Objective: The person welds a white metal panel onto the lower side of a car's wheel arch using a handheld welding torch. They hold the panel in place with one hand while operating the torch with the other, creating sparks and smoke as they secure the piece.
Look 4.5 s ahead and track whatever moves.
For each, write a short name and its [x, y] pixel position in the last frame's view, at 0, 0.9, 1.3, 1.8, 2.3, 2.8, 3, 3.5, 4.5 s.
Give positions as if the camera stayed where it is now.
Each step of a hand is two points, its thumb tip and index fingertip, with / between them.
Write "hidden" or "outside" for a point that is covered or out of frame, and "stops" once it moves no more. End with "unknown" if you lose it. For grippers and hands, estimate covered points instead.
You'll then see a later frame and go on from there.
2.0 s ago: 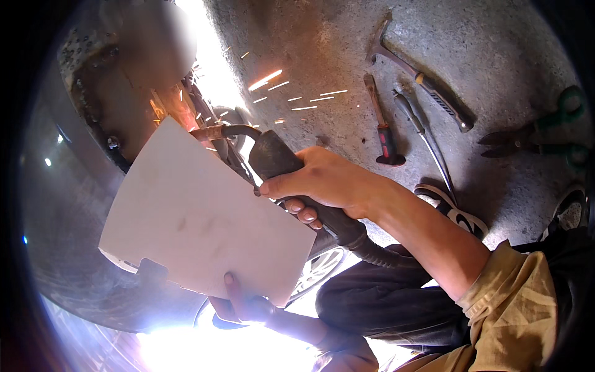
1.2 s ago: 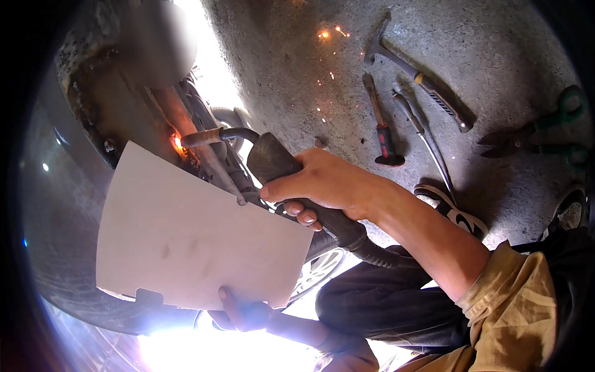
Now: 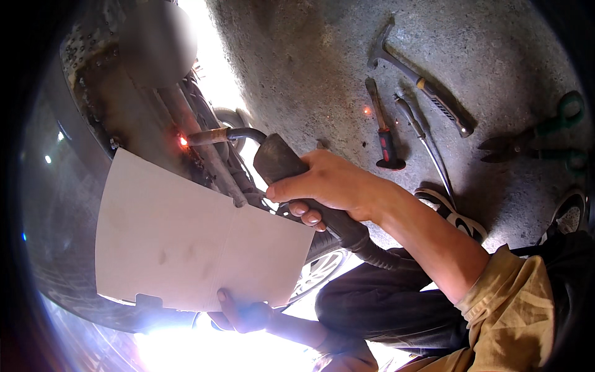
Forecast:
white flat panel: [195, 241] [205, 221] [200, 235] [205, 225] [199, 239] [202, 233] [203, 230] [209, 219] [203, 222]
left hand: [213, 296]/[207, 281] [226, 283]/[210, 270] [224, 292]/[207, 279] [226, 286]/[210, 272] [221, 296]/[211, 282] [225, 294]/[211, 280] [227, 289]/[212, 277] [231, 280]/[213, 267] [225, 286]/[213, 271]

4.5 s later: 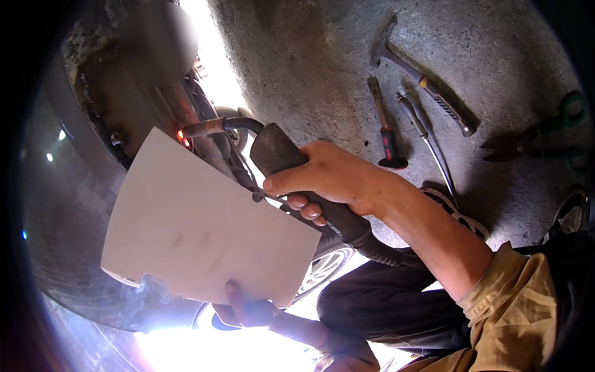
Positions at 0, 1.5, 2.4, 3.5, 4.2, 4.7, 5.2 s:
white flat panel: [205, 224] [206, 221] [179, 253] [274, 221] [246, 285] [223, 285] [204, 251]
black welding torch with curved neck: [295, 171] [289, 175] [317, 151] [321, 133] [304, 197] [309, 200] [309, 194]
left hand: [228, 286]/[216, 272] [229, 283]/[212, 272] [209, 299]/[196, 292] [270, 259]/[263, 256] [259, 316]/[243, 314] [235, 323]/[219, 316] [215, 302]/[203, 287]
right hand: [271, 193]/[283, 199] [267, 195]/[279, 200] [287, 155]/[294, 170] [291, 135]/[301, 152] [294, 214]/[307, 216] [291, 218]/[302, 220] [293, 211]/[305, 214]

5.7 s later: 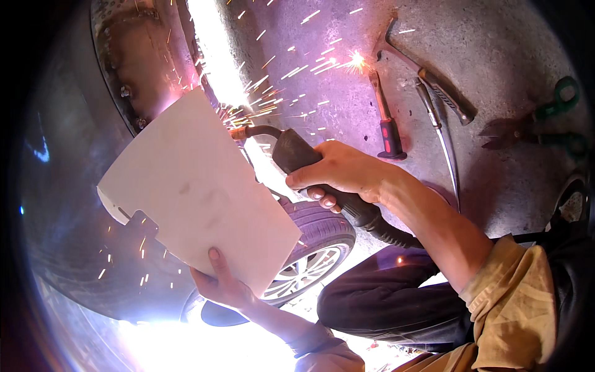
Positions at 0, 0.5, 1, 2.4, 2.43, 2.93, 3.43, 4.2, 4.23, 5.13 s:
white flat panel: [200, 191] [199, 223] [202, 222] [202, 223] [202, 223] [218, 202] [211, 203] [207, 218] [212, 213] [203, 231]
left hand: [206, 249]/[194, 245] [205, 278]/[197, 267] [207, 276]/[197, 264] [209, 276]/[196, 265] [209, 276]/[196, 265] [222, 260]/[211, 250] [217, 264]/[206, 255] [212, 272]/[205, 261] [214, 270]/[206, 258] [210, 280]/[198, 268]

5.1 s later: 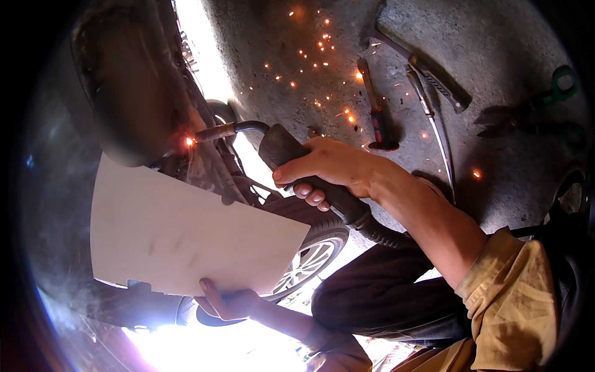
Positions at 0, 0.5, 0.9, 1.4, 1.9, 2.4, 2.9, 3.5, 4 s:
white flat panel: [191, 232] [191, 234] [204, 205] [191, 224] [188, 230] [203, 202] [205, 200] [203, 205] [193, 233]
left hand: [200, 283]/[188, 271] [202, 281]/[189, 271] [210, 267]/[200, 254] [203, 276]/[190, 265] [200, 278]/[188, 270] [211, 263]/[200, 251] [212, 262]/[200, 250] [211, 267]/[199, 257] [202, 282]/[192, 273]

